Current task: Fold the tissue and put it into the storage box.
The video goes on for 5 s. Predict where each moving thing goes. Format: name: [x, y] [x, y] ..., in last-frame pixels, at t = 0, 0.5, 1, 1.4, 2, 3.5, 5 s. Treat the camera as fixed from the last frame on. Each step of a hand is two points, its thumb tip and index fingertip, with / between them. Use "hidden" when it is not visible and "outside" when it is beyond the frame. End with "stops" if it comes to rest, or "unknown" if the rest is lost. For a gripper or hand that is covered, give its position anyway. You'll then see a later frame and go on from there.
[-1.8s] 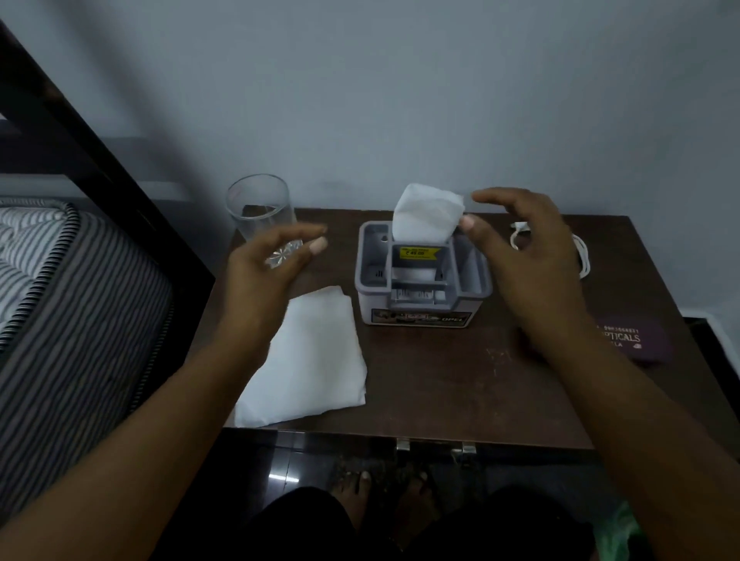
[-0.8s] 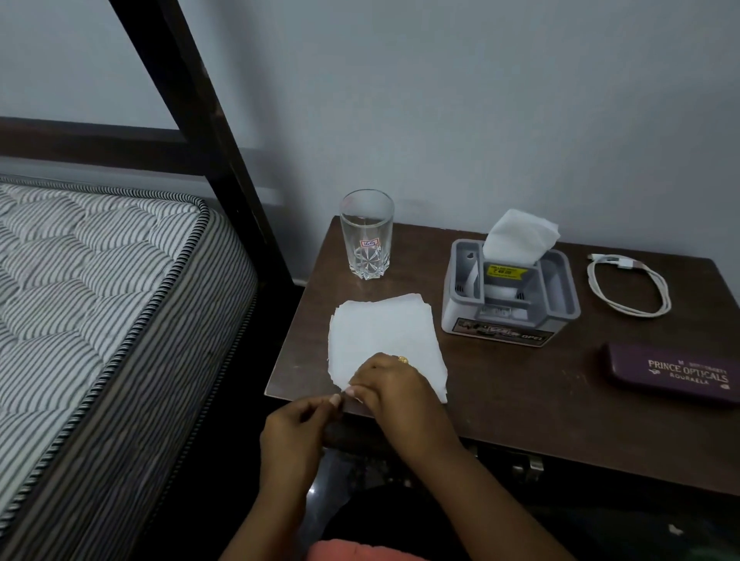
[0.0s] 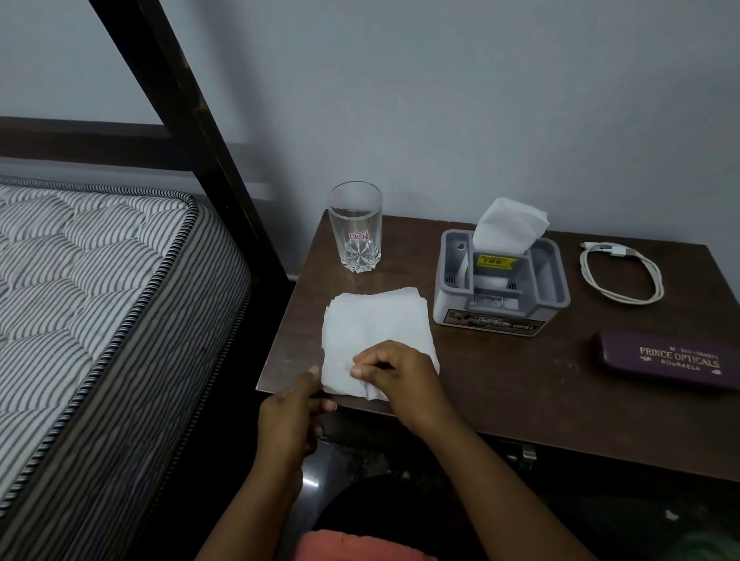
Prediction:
white paper tissues: [377, 335] [378, 335] [379, 335] [372, 341] [376, 334] [367, 339] outside
left hand: [320, 367]/[333, 391] [328, 375]/[330, 393] [336, 380]/[340, 405] [333, 379]/[336, 403] [333, 373]/[340, 395] [340, 382]/[343, 403] [242, 495]/[504, 500]
right hand: [354, 367]/[354, 369] [356, 364]/[354, 367] [350, 369]/[351, 370] [378, 345]/[375, 346] [345, 395]/[347, 377] [372, 349]/[364, 348] unknown

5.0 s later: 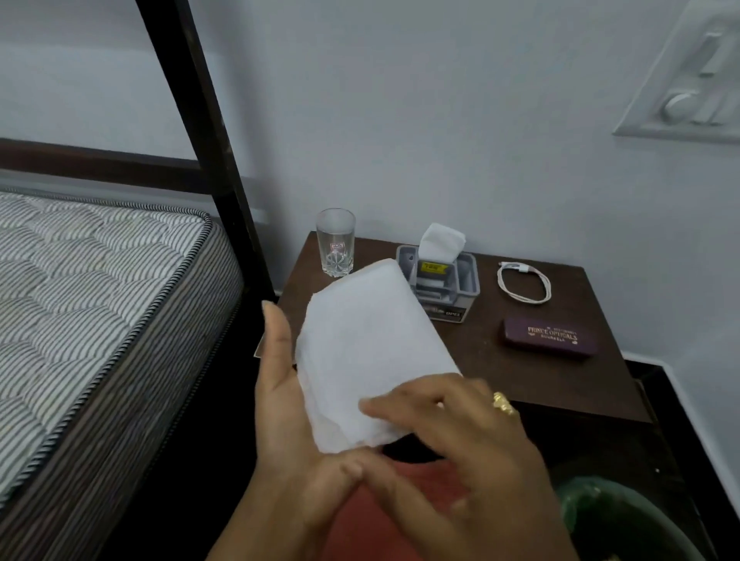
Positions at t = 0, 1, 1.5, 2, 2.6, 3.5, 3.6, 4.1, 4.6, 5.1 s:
white paper tissues: [370, 353] [383, 350] [383, 367] [413, 424] [422, 405] [433, 383] [429, 395] [450, 361] [461, 268] [444, 242]
left hand: [293, 309]/[399, 319] [310, 309]/[393, 329] [307, 305]/[394, 316] [344, 304]/[405, 342] [381, 363]/[394, 363] [338, 337]/[378, 325] [351, 290]/[403, 336] [446, 332]/[445, 341] [440, 263]/[446, 257] [424, 237]/[426, 232]
right hand: [347, 454]/[356, 403] [381, 427]/[364, 434] [349, 454]/[349, 437] [469, 373]/[442, 374] [458, 383]/[431, 374] [491, 354]/[478, 372] [484, 355]/[471, 379] [526, 280]/[468, 282] [453, 300]/[452, 292] [440, 260]/[449, 264]

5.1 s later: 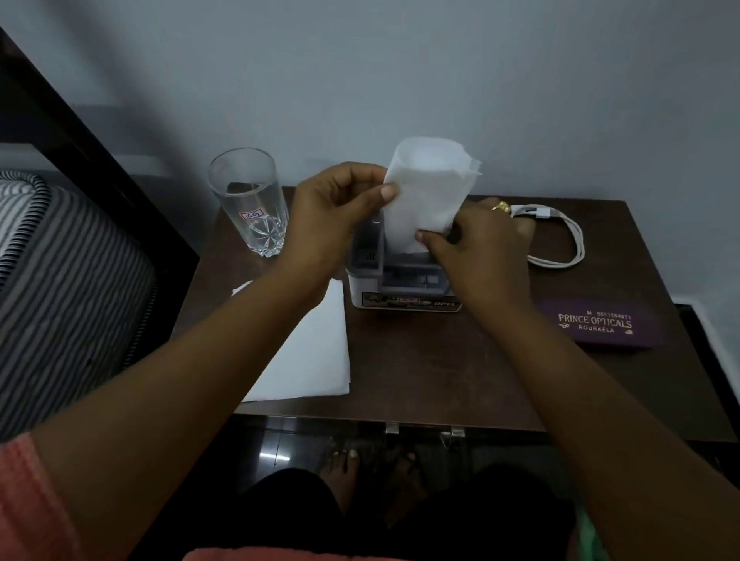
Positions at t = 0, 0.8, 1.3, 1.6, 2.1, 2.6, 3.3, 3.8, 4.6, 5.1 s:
white paper tissues: [425, 194] [421, 224] stops
left hand: [388, 190]/[392, 181] [395, 207]/[394, 201] [411, 208]/[403, 203] [409, 217]/[402, 194] [408, 215]/[407, 204] [395, 220]/[398, 202] [401, 215]/[395, 211] [398, 221]/[398, 208] [415, 202]/[402, 194] [406, 205]/[399, 202]
right hand: [420, 224]/[436, 229] [427, 221]/[441, 221] [424, 222]/[437, 222] [429, 228]/[434, 215] [428, 246]/[458, 226] [431, 232]/[442, 224] [438, 237]/[444, 216] [438, 243]/[459, 243] [405, 294]/[420, 297] [387, 277]/[406, 290]

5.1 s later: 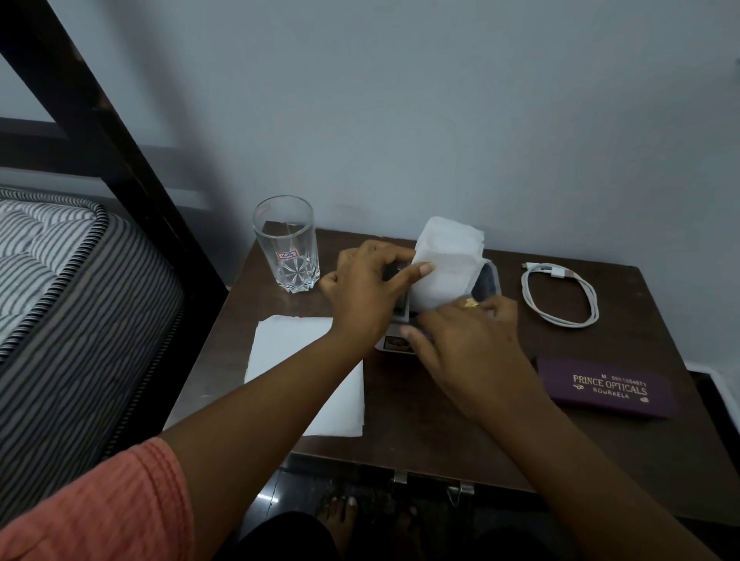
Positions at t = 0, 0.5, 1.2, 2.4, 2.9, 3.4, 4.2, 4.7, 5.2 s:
white paper tissues: [444, 281] [443, 272] [443, 260] stops
white paper tissues: [326, 393] [326, 393] [326, 393] outside hidden hidden outside [465, 250] [442, 267]
left hand: [431, 258]/[424, 255] [419, 252]/[413, 252] [233, 377]/[226, 358] outside/[335, 544] unknown
right hand: [409, 325]/[425, 337] [482, 296]/[469, 288] [353, 436]/[349, 403] outside/[390, 545] unknown

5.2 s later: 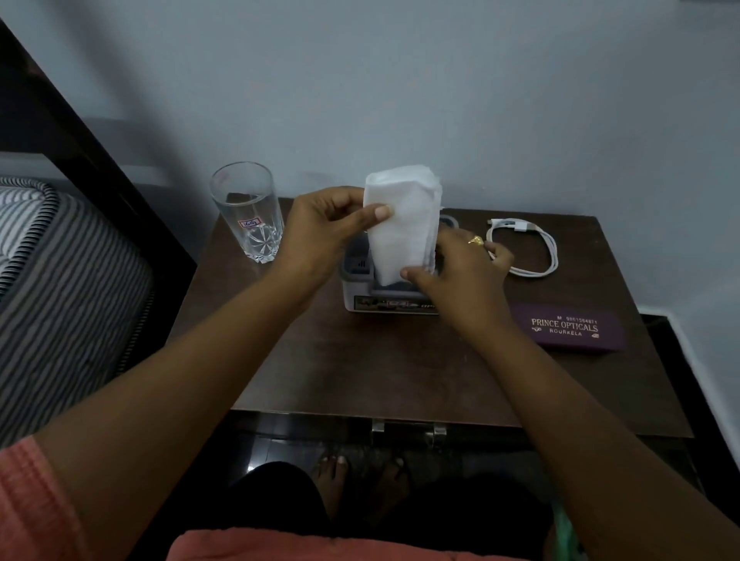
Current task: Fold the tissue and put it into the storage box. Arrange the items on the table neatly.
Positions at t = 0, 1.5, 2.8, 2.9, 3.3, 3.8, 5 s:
white paper tissues: [402, 223] [407, 249] [405, 254] [404, 253] [405, 251] [396, 199] [396, 199]
grey plastic storage box: [391, 285] [391, 285] [391, 285] [391, 285] [391, 285] [402, 276] [392, 225]
left hand: [383, 210]/[384, 204] [408, 249]/[391, 247] [394, 247]/[390, 238] [393, 242]/[387, 221] [382, 236]/[365, 208] [384, 237]/[363, 203] [318, 229]/[309, 201]
right hand: [406, 265]/[419, 239] [407, 261]/[410, 240] [401, 258]/[412, 225] [405, 258]/[416, 232] [419, 247]/[436, 213] [422, 255]/[450, 220] [413, 221]/[449, 185]

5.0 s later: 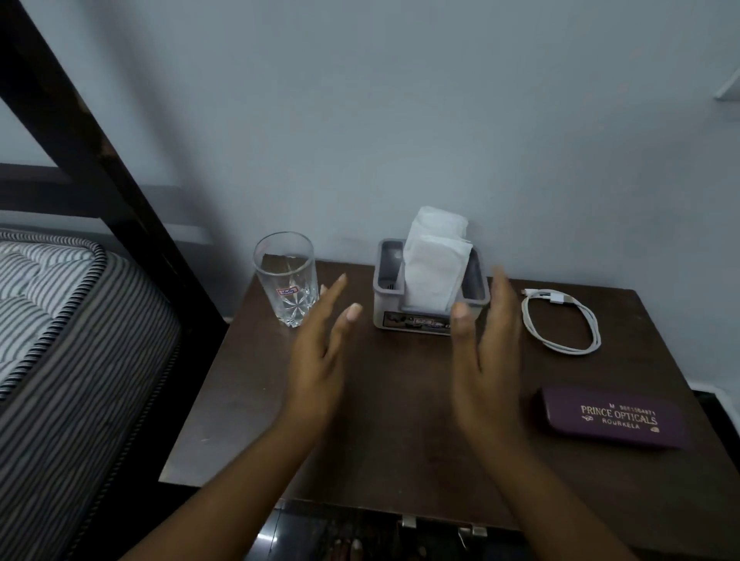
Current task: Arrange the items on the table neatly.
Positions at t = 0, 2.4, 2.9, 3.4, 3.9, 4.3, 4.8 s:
grey plastic storage box: [429, 297] [429, 297] [426, 294] [391, 293] stops
clear drinking glass: [289, 279] [289, 279] [289, 279] [289, 279] [415, 368] [382, 370] [371, 371]
right hand: [460, 305]/[493, 266] [447, 428]/[471, 367] [459, 363]/[464, 311] [441, 349]/[447, 312] [414, 422]/[430, 366] [392, 429]/[412, 364] [670, 410]/[699, 393]

